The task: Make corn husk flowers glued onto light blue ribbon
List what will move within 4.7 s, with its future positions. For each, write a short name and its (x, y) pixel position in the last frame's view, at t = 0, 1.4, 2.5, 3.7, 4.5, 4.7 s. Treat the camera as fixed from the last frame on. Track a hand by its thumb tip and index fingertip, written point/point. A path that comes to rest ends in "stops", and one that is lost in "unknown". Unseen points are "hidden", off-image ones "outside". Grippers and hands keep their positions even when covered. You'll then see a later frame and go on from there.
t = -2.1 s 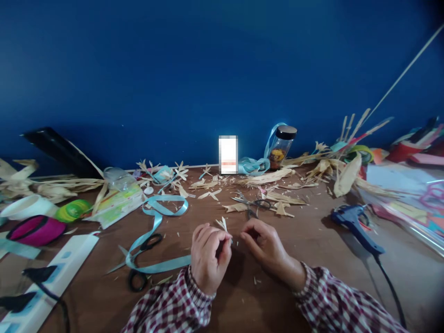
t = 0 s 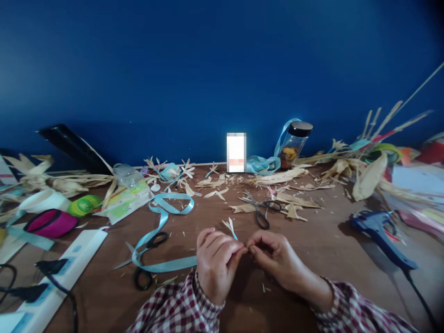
left hand: (241, 245)/(244, 249) (252, 256)/(247, 259) (246, 249)/(245, 257) (240, 248)/(244, 254) (243, 252)/(250, 244) (246, 252)/(248, 253)
right hand: (250, 247)/(249, 253) (252, 260)/(256, 264) (250, 247)/(253, 253) (249, 247)/(252, 249) (251, 260)/(251, 246) (246, 267)/(247, 253)

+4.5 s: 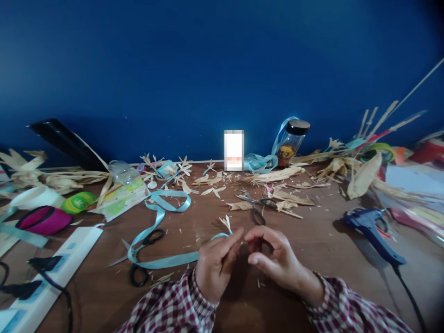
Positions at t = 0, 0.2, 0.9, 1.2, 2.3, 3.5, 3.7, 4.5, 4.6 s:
left hand: (238, 248)/(245, 240) (241, 249)/(243, 249) (238, 248)/(235, 259) (239, 251)/(237, 260) (241, 251)/(239, 261) (239, 250)/(244, 251) (236, 248)/(243, 247) (239, 247)/(243, 249) (238, 247)/(242, 241)
right hand: (245, 256)/(246, 243) (241, 263)/(242, 249) (242, 249)/(240, 252) (247, 251)/(242, 252) (248, 252)/(245, 253) (254, 233)/(259, 251) (257, 231)/(255, 232) (245, 244)/(240, 248) (244, 243)/(243, 246)

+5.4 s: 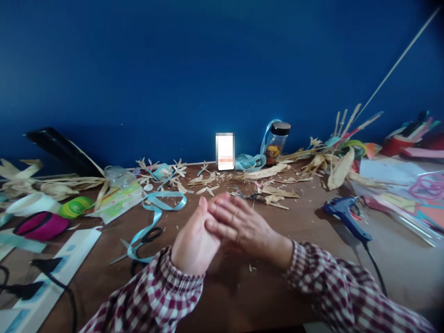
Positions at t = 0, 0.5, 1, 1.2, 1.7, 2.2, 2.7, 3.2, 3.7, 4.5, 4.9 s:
left hand: (198, 194)/(226, 191) (211, 203)/(212, 198) (218, 229)/(220, 228) (220, 229)/(220, 225) (242, 236)/(233, 199) (216, 206)/(216, 206) (221, 208)/(220, 212) (207, 199)/(223, 202) (207, 198)/(228, 200) (197, 199)/(219, 197) (191, 200)/(218, 196)
right hand: (224, 242)/(213, 210) (243, 203)/(237, 192) (279, 202)/(275, 200) (265, 198)/(261, 196) (245, 223)/(226, 215) (260, 197)/(255, 187) (220, 225)/(214, 218) (238, 198)/(233, 194) (240, 195)/(235, 199) (236, 205)/(235, 212) (224, 228)/(222, 228)

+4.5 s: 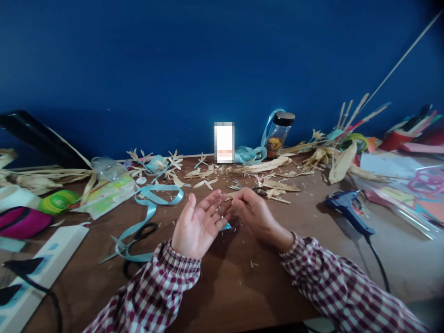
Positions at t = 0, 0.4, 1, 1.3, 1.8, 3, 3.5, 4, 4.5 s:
small black-handled scissors: (255, 191) (255, 191) (255, 191) (255, 191) (255, 191) (250, 193) (256, 182) (262, 165) (265, 168)
left hand: (194, 193)/(219, 190) (189, 193)/(217, 189) (189, 194)/(220, 190) (190, 194)/(222, 193) (190, 197)/(209, 196) (204, 208)/(211, 205) (220, 212)/(224, 214) (218, 212)/(223, 212) (225, 208)/(228, 204)
right hand: (237, 198)/(236, 206) (224, 224)/(223, 223) (254, 181)/(249, 190) (238, 196)/(235, 199) (275, 169)/(282, 163) (257, 192)/(257, 190) (266, 183)/(261, 181) (265, 177)/(261, 169) (258, 187)/(255, 180)

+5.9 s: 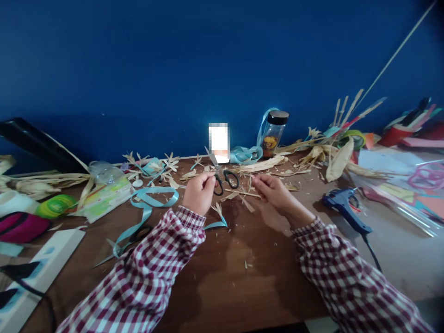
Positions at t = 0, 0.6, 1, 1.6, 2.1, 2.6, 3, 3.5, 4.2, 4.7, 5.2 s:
small black-handled scissors: (221, 174) (233, 184) (196, 173) (203, 182) (211, 201) (222, 211) (220, 212) (220, 211) (219, 212) (220, 212) (218, 207)
left hand: (216, 176)/(219, 175) (225, 180)/(232, 182) (190, 174)/(197, 173) (198, 184)/(203, 182) (210, 203)/(211, 200) (218, 213)/(219, 209) stops
right hand: (253, 179)/(252, 184) (243, 200)/(237, 176) (285, 158)/(281, 165) (296, 162)/(301, 161) (250, 209)/(244, 204) unknown

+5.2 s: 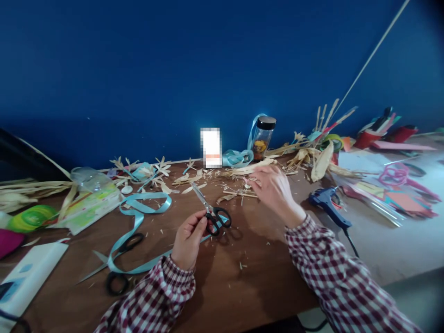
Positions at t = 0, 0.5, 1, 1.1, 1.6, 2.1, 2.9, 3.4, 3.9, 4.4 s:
small black-handled scissors: (211, 211) (214, 215) (208, 212) (208, 212) (212, 212) (231, 192) (223, 200) (231, 193) (223, 201) (223, 203)
light blue ribbon with corn husk flower: (137, 222) (137, 222) (137, 222) (137, 222) (137, 222) (220, 221) (212, 222) (206, 211) (214, 220) (215, 220)
left hand: (209, 219)/(209, 212) (209, 220)/(212, 216) (204, 217)/(207, 212) (204, 216)/(207, 212) (207, 219)/(210, 213) (213, 227)/(211, 225) (203, 227)/(208, 217) (198, 217)/(197, 209) (211, 221)/(209, 218) (216, 223)/(213, 225)
right hand: (249, 179)/(248, 175) (263, 188)/(257, 176) (266, 179)/(258, 184) (266, 182)/(258, 187) unknown

